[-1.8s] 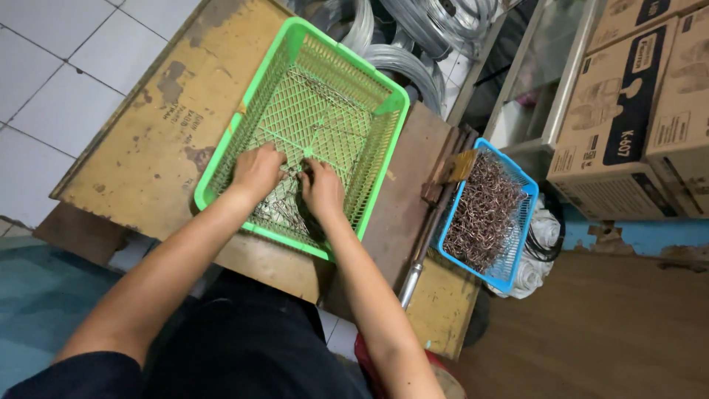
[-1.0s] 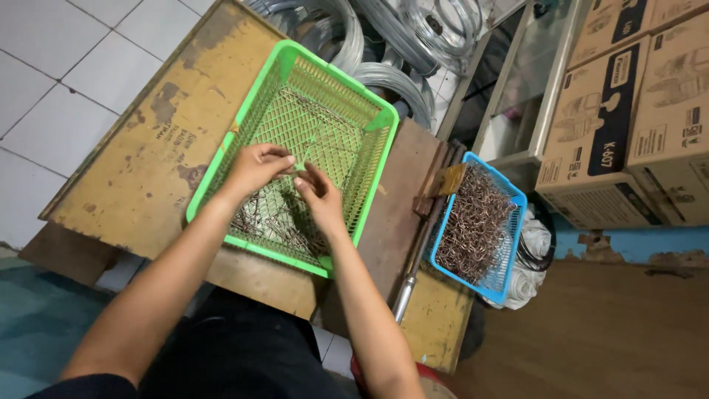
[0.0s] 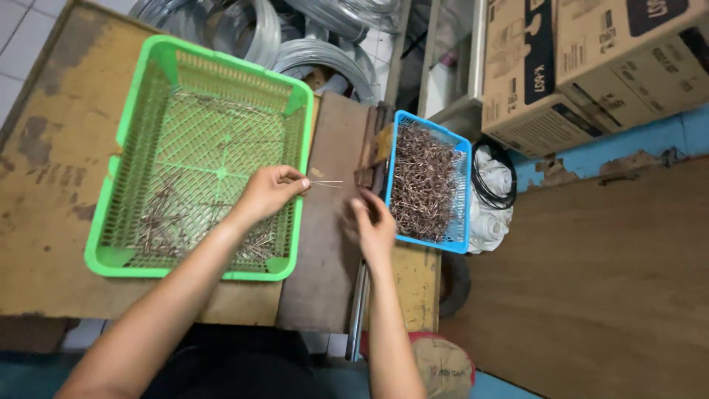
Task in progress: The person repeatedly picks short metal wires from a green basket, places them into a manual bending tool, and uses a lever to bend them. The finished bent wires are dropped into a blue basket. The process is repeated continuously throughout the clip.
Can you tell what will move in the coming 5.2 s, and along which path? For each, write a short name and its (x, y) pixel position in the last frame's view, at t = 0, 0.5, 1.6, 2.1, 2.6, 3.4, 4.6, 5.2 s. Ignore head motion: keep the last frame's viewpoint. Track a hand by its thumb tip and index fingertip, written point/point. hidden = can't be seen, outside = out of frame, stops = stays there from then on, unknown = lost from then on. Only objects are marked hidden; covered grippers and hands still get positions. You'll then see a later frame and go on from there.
metal bending lever: (364, 260) (377, 251) (386, 248) (372, 253) (369, 253) (364, 255) (369, 254) (362, 258)
short copper wires: (322, 183) (357, 163) (376, 160) (383, 161) (384, 160) (378, 160) (362, 201) hidden
left hand: (307, 186)/(306, 179) (349, 163)/(347, 159) (364, 161)/(360, 160) (369, 159)/(367, 157) (372, 156)/(371, 156) (372, 158)/(370, 156) (351, 203)/(350, 198) (413, 218)/(417, 207)
right hand: (354, 204)/(361, 195) (385, 242)/(369, 258) (399, 246)/(378, 257) (375, 248)/(362, 254) (353, 247)/(356, 264) (350, 251)/(352, 265) (370, 254)/(373, 267) (448, 224)/(453, 226)

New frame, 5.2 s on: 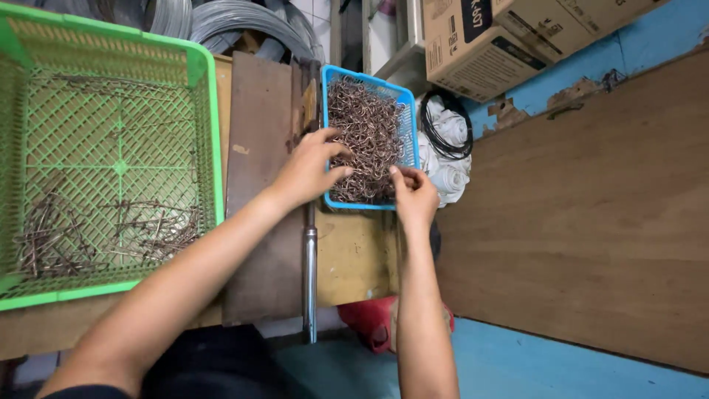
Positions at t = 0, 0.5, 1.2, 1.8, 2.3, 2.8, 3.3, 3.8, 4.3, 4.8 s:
metal bending lever: (310, 228) (310, 228) (310, 228) (310, 228) (310, 228) (321, 217) (335, 207) (335, 207) (324, 210) (319, 211)
short copper wires: hidden hidden (117, 198) (173, 180) (248, 177) (285, 120) (296, 112) (305, 113) (318, 115) (317, 113)
left hand: (348, 173)/(350, 159) (115, 213)/(120, 205) (98, 212)/(98, 198) (159, 192)/(161, 180) (231, 180)/(233, 175) (272, 125)/(268, 123) (278, 110)/(275, 110) (293, 113)/(290, 114) (304, 115)/(301, 114) (306, 114)/(303, 109)
right hand: (393, 173)/(400, 174) (203, 189)/(206, 184) (132, 195)/(146, 180) (184, 184)/(183, 153) (257, 184)/(263, 162) (332, 210)/(320, 229) (353, 209)/(328, 223) (348, 209)/(328, 222) (332, 212)/(322, 227) (299, 203)/(307, 227)

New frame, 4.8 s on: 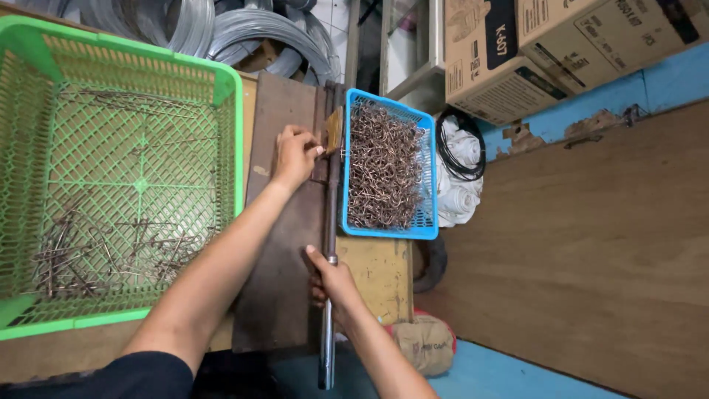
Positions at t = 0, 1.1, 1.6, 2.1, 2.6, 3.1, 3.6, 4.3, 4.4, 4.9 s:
metal bending lever: (331, 256) (332, 254) (352, 249) (337, 256) (330, 249) stops
short copper wires: (331, 151) (329, 150) (329, 160) (313, 207) (348, 232) hidden hidden hidden hidden hidden
short copper wires: hidden hidden hidden hidden hidden hidden hidden (136, 223) (136, 219) (122, 213)
left hand: (321, 150)/(318, 146) (325, 149)/(320, 146) (322, 161)/(319, 157) (305, 214)/(301, 209) (340, 233)/(336, 225) (358, 213)/(359, 202) (107, 239)/(105, 238) (111, 238)/(114, 227) (105, 239)/(108, 230) (91, 218)/(100, 210)
right hand: (310, 247)/(318, 272) (310, 257)/(316, 270) (372, 233)/(344, 268) (348, 241)/(326, 272) (358, 239)/(361, 239) (395, 224)/(395, 225) (170, 236)/(173, 233) (143, 216)/(146, 212) (147, 207)/(152, 203) (132, 228)/(154, 187)

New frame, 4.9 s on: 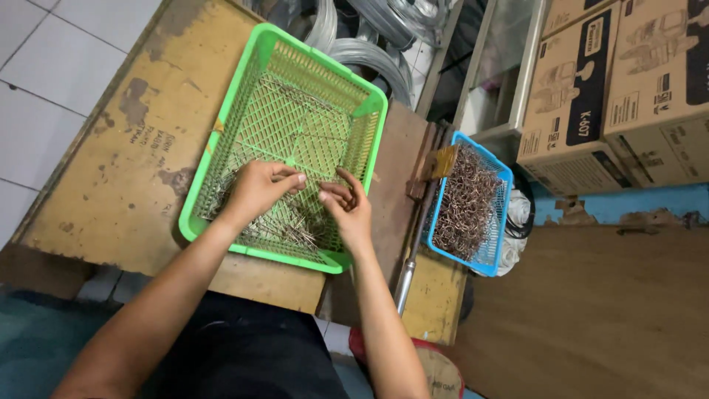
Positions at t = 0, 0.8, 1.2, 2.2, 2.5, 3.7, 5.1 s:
short copper wires: (312, 183) (313, 181) (315, 181) (316, 101) stops
short copper wires: hidden hidden hidden hidden hidden (301, 173) (431, 179)
left hand: (302, 180)/(302, 176) (297, 172)/(298, 166) (301, 179)/(304, 171) (281, 178)/(283, 169) (279, 203)/(283, 192) (283, 164)/(284, 157) (420, 175)/(419, 171)
right hand: (320, 197)/(340, 171) (325, 191)/(325, 183) (330, 187)/(328, 186) (312, 188)/(311, 185) (304, 211)/(305, 208) (313, 184)/(322, 174) (432, 259)/(416, 264)

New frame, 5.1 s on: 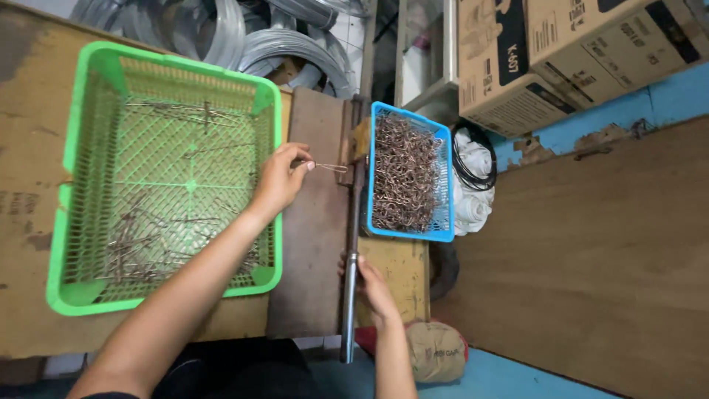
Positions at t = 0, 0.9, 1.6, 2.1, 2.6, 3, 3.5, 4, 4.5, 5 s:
metal bending lever: (352, 254) (375, 249) (366, 253) (354, 257) (348, 257) (347, 254) (347, 252) (348, 255) (382, 251) (350, 250)
short copper wires: (327, 167) (338, 150) (352, 157) (358, 156) (357, 156) (354, 148) (351, 150) (354, 159) (359, 177) (319, 204)
left hand: (313, 167)/(311, 163) (322, 147)/(320, 146) (341, 156)/(338, 154) (344, 154)/(341, 150) (349, 152)/(344, 149) (347, 147)/(343, 142) (345, 148)/(344, 144) (345, 157)/(341, 152) (355, 177)/(355, 173) (305, 208)/(307, 202)
right hand: (358, 252)/(347, 260) (391, 255)/(369, 256) (377, 257)/(361, 262) (358, 255)/(345, 259) (329, 252)/(335, 270) (335, 249)/(337, 263) (333, 248)/(334, 261) (335, 244)/(332, 258) (399, 227)/(378, 258) (344, 247)/(344, 258)

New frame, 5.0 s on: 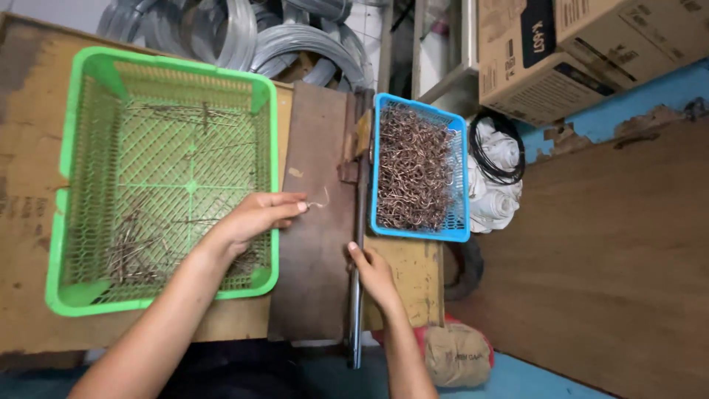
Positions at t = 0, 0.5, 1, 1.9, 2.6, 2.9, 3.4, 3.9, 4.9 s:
metal bending lever: (358, 249) (356, 250) (356, 250) (356, 250) (356, 250) (356, 250) (356, 250) (356, 250) (381, 248)
short copper wires: (317, 203) (327, 253) hidden hidden hidden hidden hidden hidden hidden
short copper wires: hidden hidden hidden hidden (166, 221) (175, 212) (202, 204) (255, 209) (340, 148)
left hand: (301, 208)/(305, 201) (312, 260)/(309, 256) (410, 201)/(411, 196) (163, 254)/(156, 238) (157, 222)/(158, 218) (160, 227)/(156, 217) (178, 211)/(179, 203) (236, 215)/(236, 206) (327, 148)/(323, 145)
right hand: (347, 247)/(350, 258) (337, 254)/(344, 246) (430, 212)/(437, 213) (180, 247)/(181, 236) (167, 222)/(171, 217) (190, 205)/(196, 201) (219, 203)/(222, 193) (272, 202)/(273, 205) (402, 238)/(379, 252)

